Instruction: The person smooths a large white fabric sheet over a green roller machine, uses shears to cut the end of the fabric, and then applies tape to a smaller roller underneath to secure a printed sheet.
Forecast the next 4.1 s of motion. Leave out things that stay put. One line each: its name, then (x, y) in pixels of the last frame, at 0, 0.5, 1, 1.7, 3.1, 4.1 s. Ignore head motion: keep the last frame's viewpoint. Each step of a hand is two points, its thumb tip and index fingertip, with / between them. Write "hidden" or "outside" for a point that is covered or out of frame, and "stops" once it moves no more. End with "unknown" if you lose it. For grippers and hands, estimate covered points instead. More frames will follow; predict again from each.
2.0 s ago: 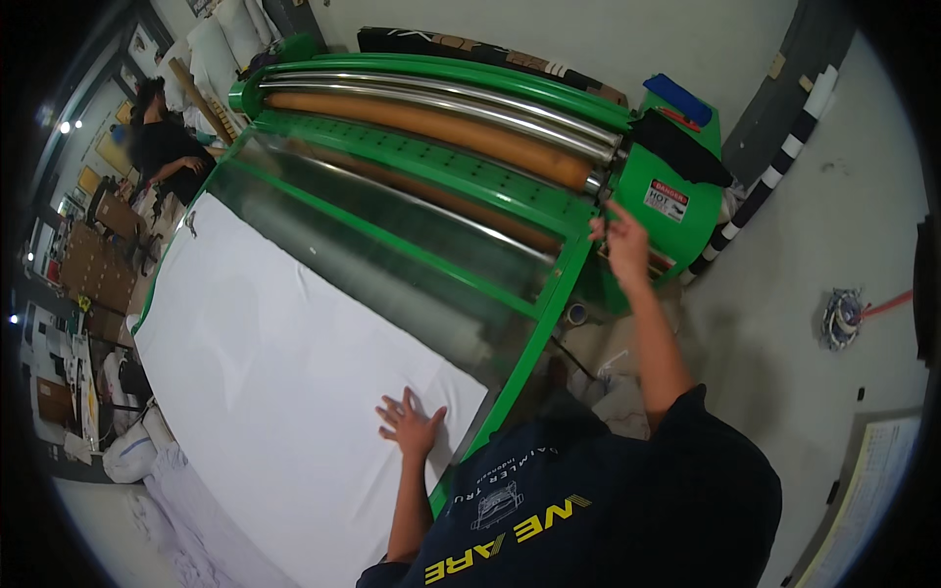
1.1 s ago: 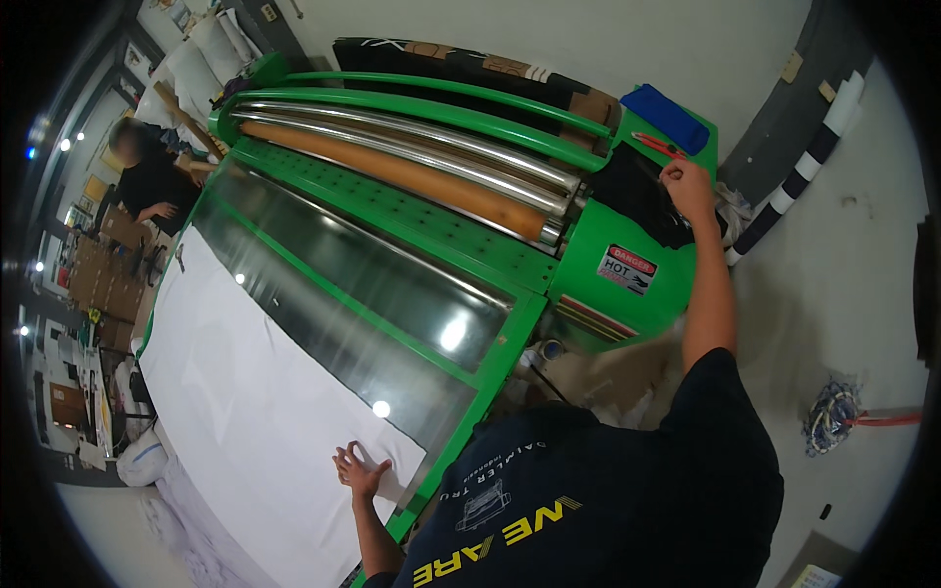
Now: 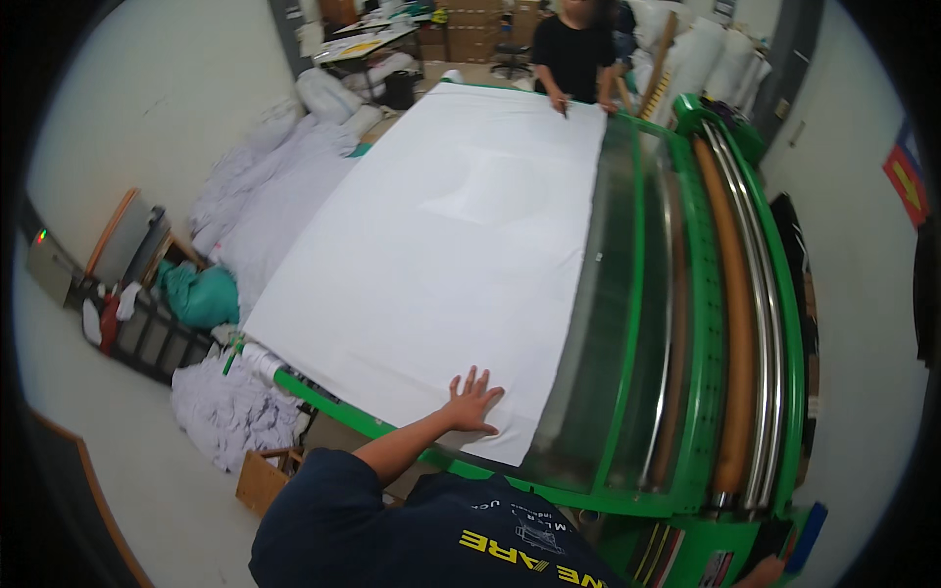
large white fabric sheet: (448, 250) (477, 242) (469, 251) (466, 258) (446, 264) (416, 279)
left hand: (496, 434)/(500, 390) (483, 429)/(487, 383) (478, 423)/(484, 377) (483, 425)/(487, 380) (491, 427)/(497, 382) (417, 385)/(414, 356)
right hand: (777, 560)/(778, 563) (763, 559)/(760, 567) (763, 557)/(766, 557) (766, 558)/(771, 553) (691, 489)/(697, 484) (505, 425)/(517, 399)

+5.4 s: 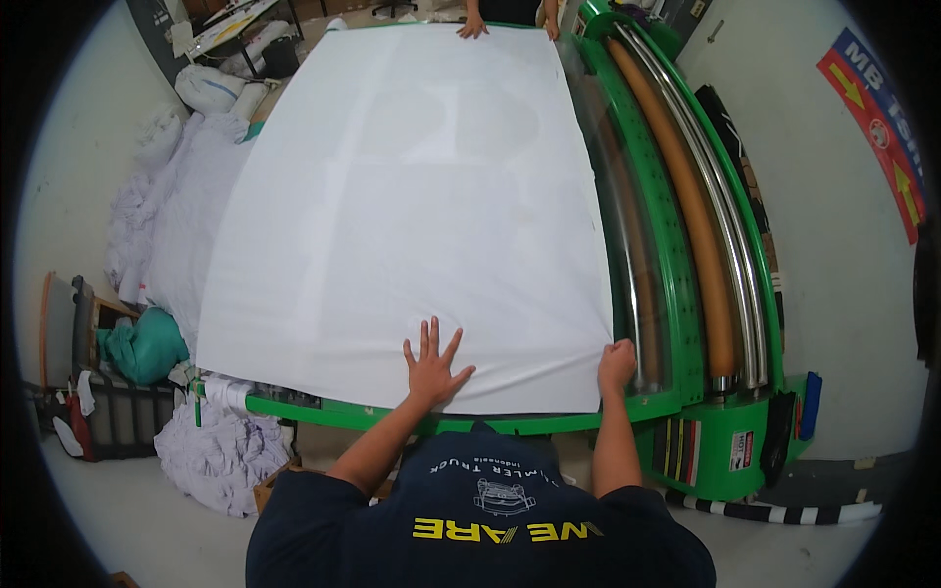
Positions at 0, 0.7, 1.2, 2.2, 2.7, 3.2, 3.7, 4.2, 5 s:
large white fabric sheet: (412, 220) (472, 197) (482, 195) (497, 235) (496, 227) (494, 232) (505, 224) (497, 210) (480, 211)
black cloth: (776, 437) (776, 437) (776, 437) (776, 437) (776, 437) (768, 438) (684, 372) (682, 330) (645, 171)
right hand: (611, 344)/(616, 345) (617, 289)/(623, 284) (606, 181)/(604, 179) (778, 433)/(792, 433) (788, 441)/(797, 437) (755, 427)/(777, 417) (664, 359)/(682, 350) (660, 320)/(678, 301) (625, 162)/(636, 150)

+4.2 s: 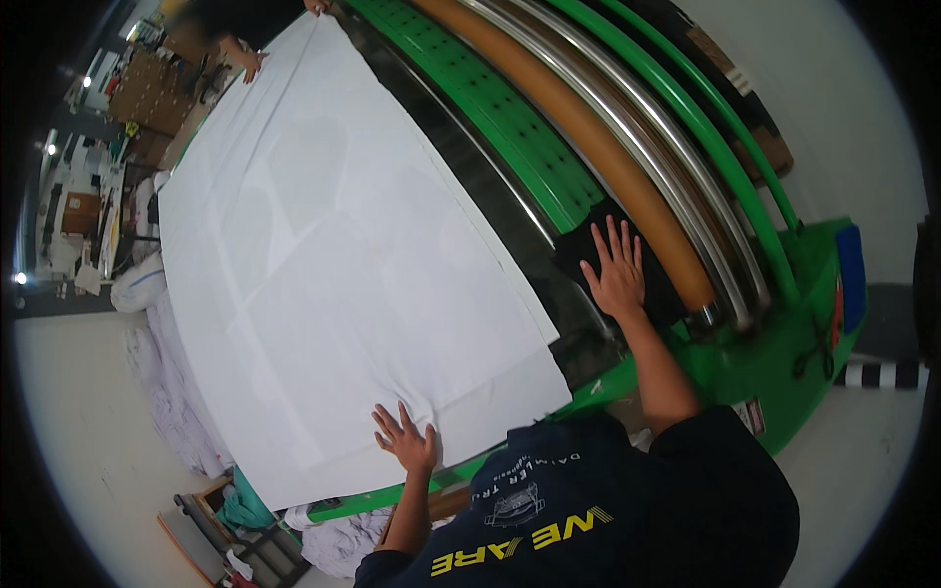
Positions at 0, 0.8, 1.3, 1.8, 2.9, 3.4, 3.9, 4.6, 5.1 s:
large white fabric sheet: (346, 265) (351, 255) (343, 267) (348, 263) (350, 276) (339, 311) (297, 345) (307, 356) (307, 327)
black cloth: (617, 265) (473, 82) (649, 325) (565, 202) (592, 251) (692, 426) (779, 369) (799, 365) (799, 365)
right hand: (585, 262)/(598, 224) (445, 84)/(452, 59) (629, 319)/(653, 289) (543, 202)/(555, 165) (563, 255)/(563, 222) (719, 402)/(734, 387) (824, 321)/(841, 313) (540, 302)/(550, 288) (534, 293)/(543, 291)

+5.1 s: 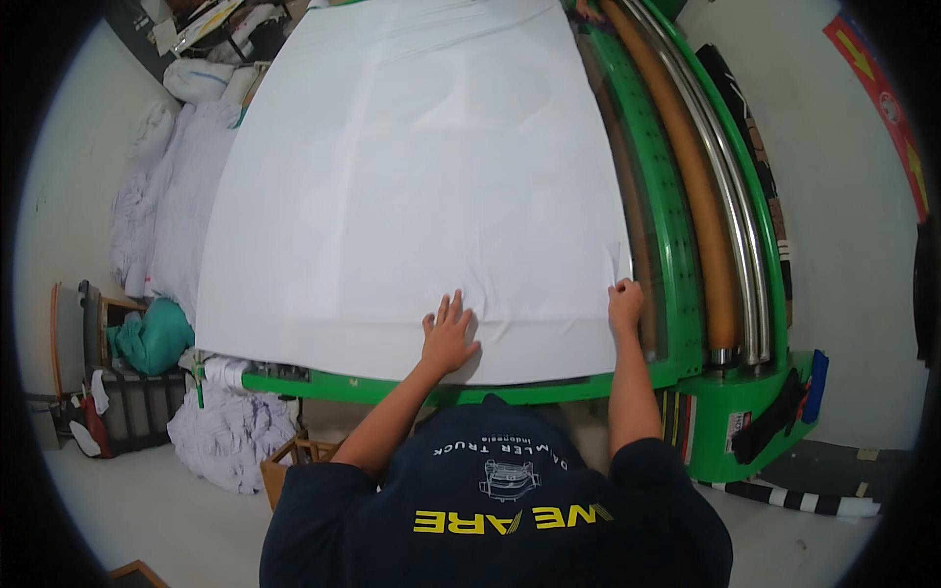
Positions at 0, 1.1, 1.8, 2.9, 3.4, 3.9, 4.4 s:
large white fabric sheet: (419, 191) (489, 166) (489, 172) (455, 179) (447, 178) (416, 176) (428, 162)
left hand: (476, 345)/(467, 313) (617, 211)/(614, 211) (625, 225)/(617, 218) (461, 336)/(438, 305) (475, 351)/(450, 316) (475, 340)/(459, 305) (472, 340)/(457, 304)
right hand: (610, 288)/(618, 290) (618, 303)/(619, 310) (607, 313)/(617, 297) (587, 336)/(599, 308) (602, 339)/(613, 309) (595, 308)/(608, 290) (573, 282)/(588, 256)

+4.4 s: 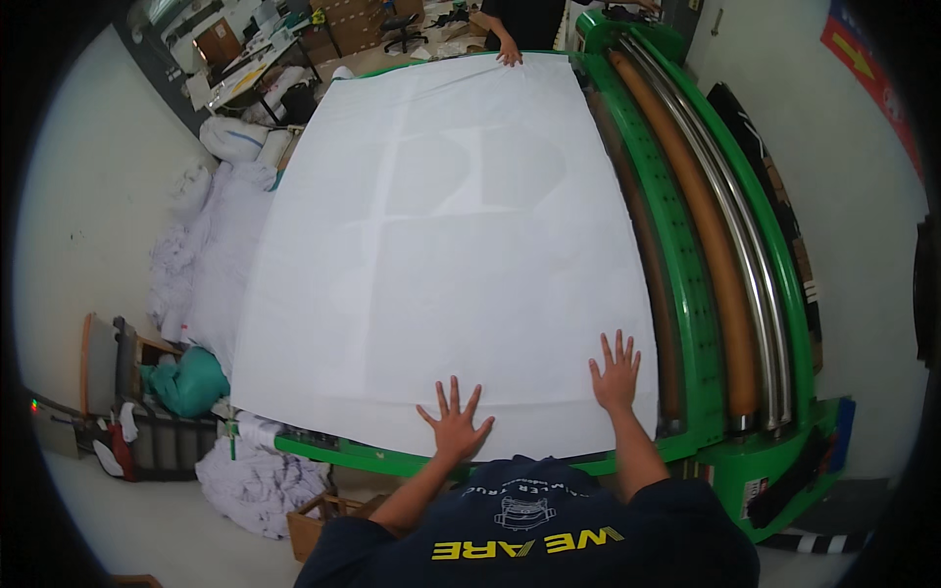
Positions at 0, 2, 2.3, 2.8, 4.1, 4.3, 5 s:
left hand: (494, 419)/(479, 386) (335, 397)/(316, 395) (407, 391)/(389, 369) (417, 393)/(394, 368) stops

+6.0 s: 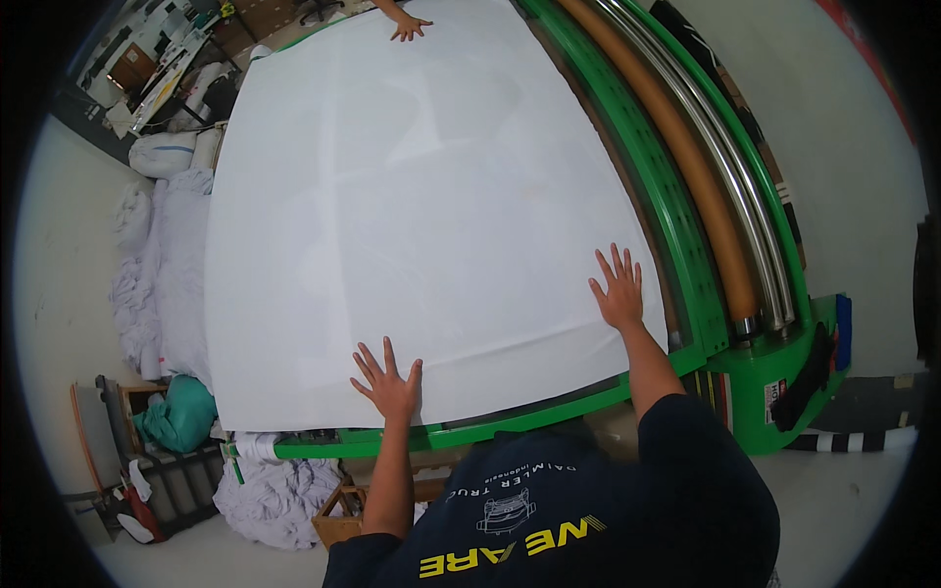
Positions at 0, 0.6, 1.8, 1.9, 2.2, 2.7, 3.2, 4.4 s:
large white fabric sheet: hidden hidden (516, 211) (520, 210) (526, 212) (531, 214) (530, 217) (527, 188)

